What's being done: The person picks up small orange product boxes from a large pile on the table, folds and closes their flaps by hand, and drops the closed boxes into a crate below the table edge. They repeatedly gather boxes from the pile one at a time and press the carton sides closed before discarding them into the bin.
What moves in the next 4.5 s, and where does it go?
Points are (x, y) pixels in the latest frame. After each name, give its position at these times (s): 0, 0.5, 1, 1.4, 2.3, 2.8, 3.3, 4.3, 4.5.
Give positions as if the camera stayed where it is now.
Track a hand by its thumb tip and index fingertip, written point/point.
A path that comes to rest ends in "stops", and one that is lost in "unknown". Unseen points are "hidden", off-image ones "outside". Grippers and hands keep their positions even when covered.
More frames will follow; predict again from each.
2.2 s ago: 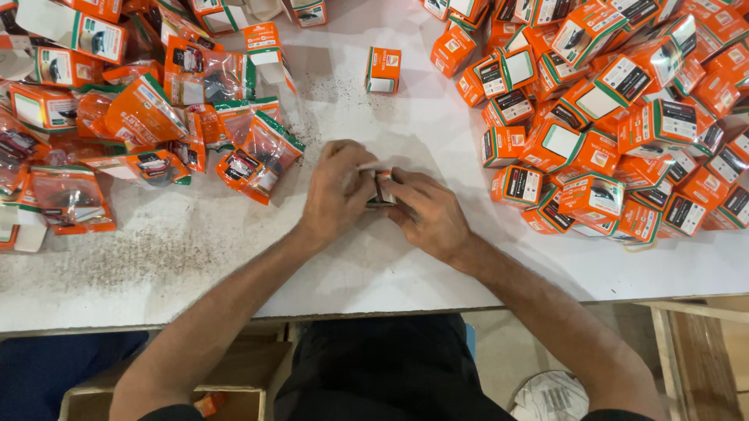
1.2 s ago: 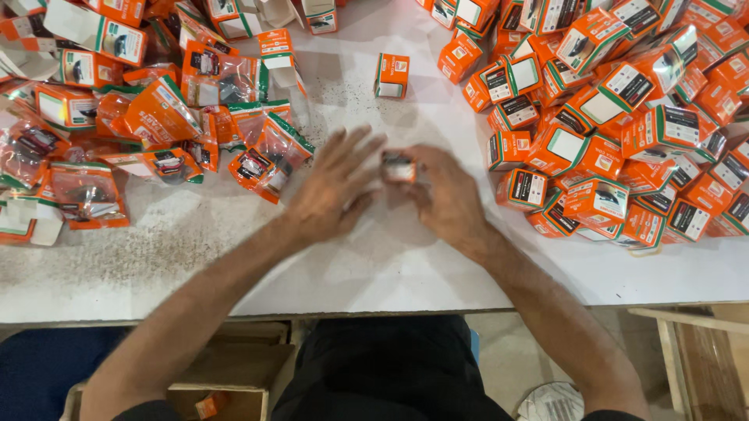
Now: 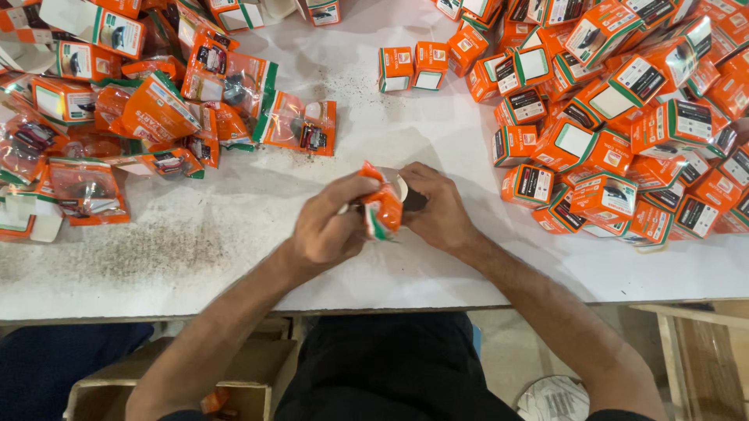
small orange product box: (400, 196) (387, 190) (381, 187) (382, 190) (389, 194) (420, 3) stops
small orange product box: (322, 11) (322, 11) (322, 11) (322, 11) (322, 11) outside (386, 164) (387, 171) (383, 172)
orange and clear spare-part pouch: (297, 124) (297, 124) (297, 124) (297, 124) (297, 124) (297, 124) (303, 122) (388, 174) (384, 171)
left hand: (369, 207)/(351, 204) (385, 200)/(382, 185) (383, 180)/(373, 175) (376, 182)/(373, 170) (379, 218)/(376, 209) (332, 25)/outside (317, 158)/(336, 108) (383, 169)/(373, 151) (384, 163)/(369, 143)
right hand: (384, 214)/(384, 186) (387, 217)/(391, 180) (385, 216)/(394, 175) (386, 214)/(391, 185) (391, 216)/(403, 163) (396, 177)/(424, 119) (394, 190)/(404, 145) (392, 202)/(394, 160) (391, 199)/(403, 149)

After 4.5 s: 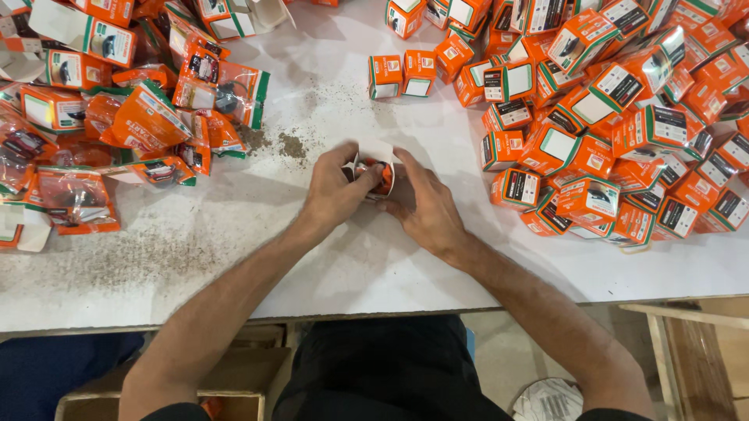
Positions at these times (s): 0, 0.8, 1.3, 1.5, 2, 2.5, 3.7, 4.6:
small orange product box: (374, 178) (374, 179) (373, 184) (375, 187) (379, 175) (441, 103) stops
small orange product box: hidden hidden hidden hidden hidden outside (384, 162) (383, 175)
orange and clear spare-part pouch: (236, 95) (236, 95) (236, 95) (236, 95) (236, 95) (236, 95) (380, 177) (385, 175)
left hand: (375, 169)/(361, 150) (369, 175)/(370, 158) (374, 202)/(373, 183) (375, 208)/(369, 195) (364, 203)/(366, 180) (324, 29)/(334, 13) (378, 197)/(383, 170) (376, 164)/(367, 156)
right hand: (383, 205)/(393, 155) (385, 202)/(380, 177) (386, 208)/(402, 182) (384, 209)/(401, 181) (395, 183)/(408, 131) (392, 183)/(433, 122) (387, 200)/(389, 157) (390, 197)/(393, 153)

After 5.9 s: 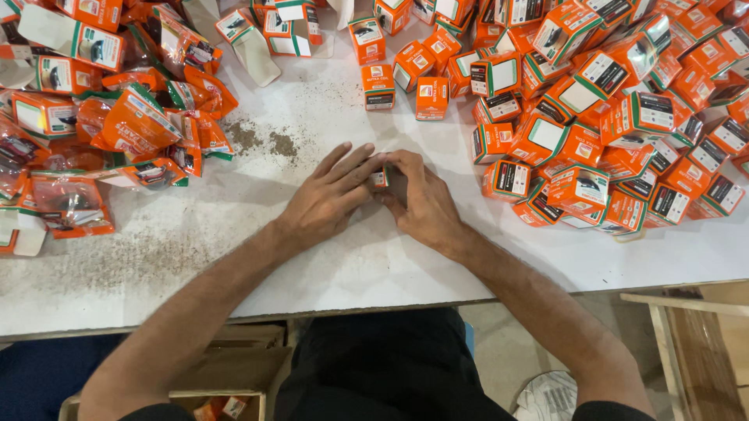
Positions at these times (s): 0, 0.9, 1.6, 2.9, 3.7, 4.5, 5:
small orange product box: (245, 39) (339, 147) (360, 178) (366, 185) (356, 183) (367, 189) (420, 83)
orange and clear spare-part pouch: (187, 143) (187, 143) (153, 121) (366, 180) hidden hidden hidden
left hand: (365, 197)/(369, 187) (336, 126)/(324, 109) (217, 154)/(204, 109) (361, 184)/(352, 168) (351, 179)/(353, 172) (359, 213)/(358, 200) (342, 129)/(340, 101)
right hand: (381, 200)/(393, 157) (368, 199)/(379, 133) (364, 199)/(375, 159) (372, 210)/(376, 163) (376, 208)/(362, 172) (372, 209)/(389, 177) (401, 142)/(445, 93)

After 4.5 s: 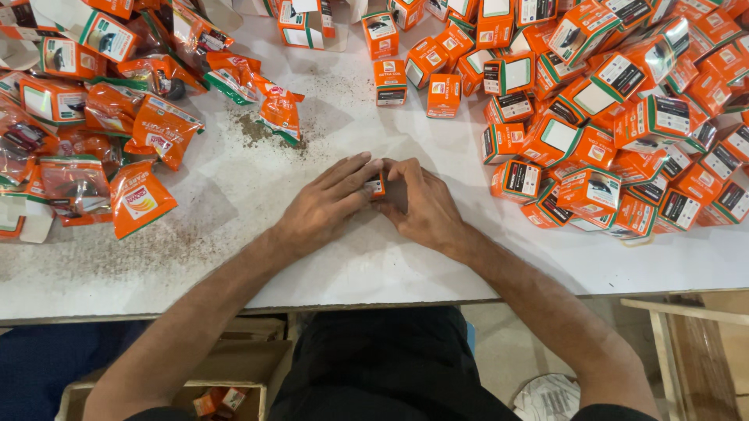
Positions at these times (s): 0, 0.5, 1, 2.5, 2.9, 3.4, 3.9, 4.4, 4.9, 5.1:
small orange product box: (376, 185) (432, 80) (472, 36) stops
small orange product box: (302, 25) (302, 25) outside (371, 163) (370, 169) (372, 169) (373, 171) (382, 169) (447, 69) (462, 69)
orange and clear spare-part pouch: (280, 113) (280, 113) hidden (368, 163) (363, 161) hidden hidden hidden hidden hidden
left hand: (366, 209)/(366, 196) (352, 124)/(351, 96) (376, 52)/(376, 19) (373, 168)/(370, 159) (373, 161)/(369, 155) (371, 160)/(366, 151) (373, 185)/(375, 167) (371, 196)/(378, 176) (291, 56)/(304, 5) (295, 27)/(299, 1)
right hand: (379, 206)/(397, 173) (411, 139)/(458, 90) (418, 154)/(416, 120) (380, 197)/(379, 157) (379, 194)/(382, 152) (382, 194)/(383, 167) (381, 193)/(401, 159) (385, 194)/(395, 160) (429, 127)/(459, 91) (403, 157)/(443, 98)

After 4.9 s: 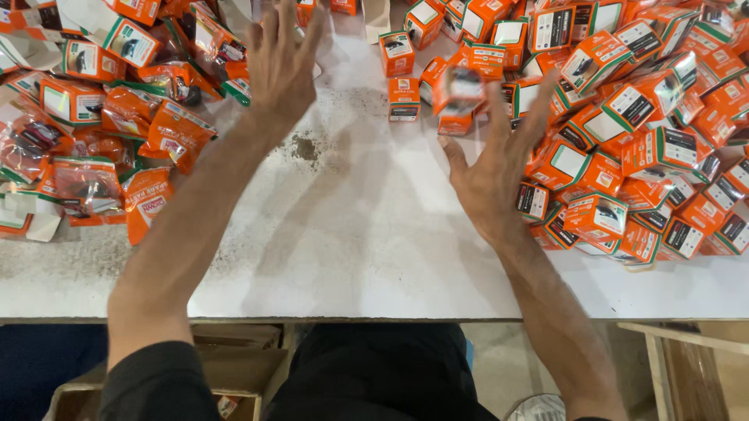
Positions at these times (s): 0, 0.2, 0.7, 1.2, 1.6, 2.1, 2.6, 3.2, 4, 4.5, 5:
small orange product box: (460, 90) (475, 92) stops
small orange product box: (282, 32) (281, 30) (396, 172) (401, 193) (391, 186) (403, 189) (393, 184) (381, 181) (385, 187) (390, 184) (538, 41)
orange and clear spare-part pouch: (238, 85) (238, 85) (251, 75) (389, 196) (392, 184) (406, 179) (392, 181) (386, 179) hidden hidden hidden
left hand: (307, 69)/(323, 21) (312, 42)/(318, 17) (265, 102)/(246, 64) (398, 207)/(383, 188) (363, 198)/(372, 180) (389, 181)/(395, 163) (371, 200)/(387, 181) (383, 176)/(382, 170) (383, 205)/(390, 179) (379, 205)/(380, 196) (368, 53)/(362, 20)
right hand: (440, 145)/(472, 113) (412, 173)/(457, 119) (384, 194)/(403, 149) (389, 211)/(391, 176) (385, 212)/(390, 172) (386, 208)/(393, 170) (389, 208)/(392, 172) (390, 204)/(405, 161) (397, 204)/(408, 173) (391, 211)/(404, 155) (432, 143)/(489, 102)

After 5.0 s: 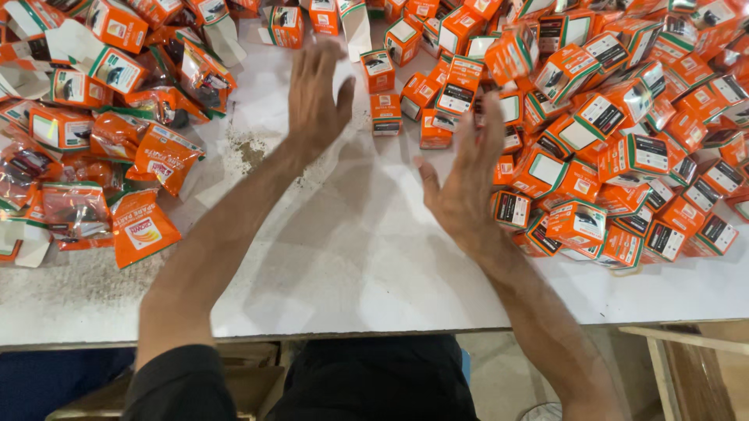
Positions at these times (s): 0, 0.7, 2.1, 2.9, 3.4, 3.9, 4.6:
small orange product box: (511, 55) (492, 81) stops
small orange product box: (355, 23) (388, 180) (377, 194) (369, 193) (375, 195) (377, 197) (547, 51)
orange and clear spare-part pouch: (206, 77) (206, 77) (377, 194) hidden hidden hidden hidden
left hand: (350, 71)/(343, 40) (334, 163)/(330, 148) (373, 204)/(374, 191) (358, 187)/(361, 183) (374, 217)/(376, 196) (367, 218)/(369, 204) (337, 106)/(323, 74)
right hand: (415, 156)/(465, 116) (372, 208)/(393, 153) (378, 220)/(377, 182) (378, 219)/(377, 187) (381, 218)/(394, 186) (376, 218)/(396, 188) (421, 147)/(475, 105)

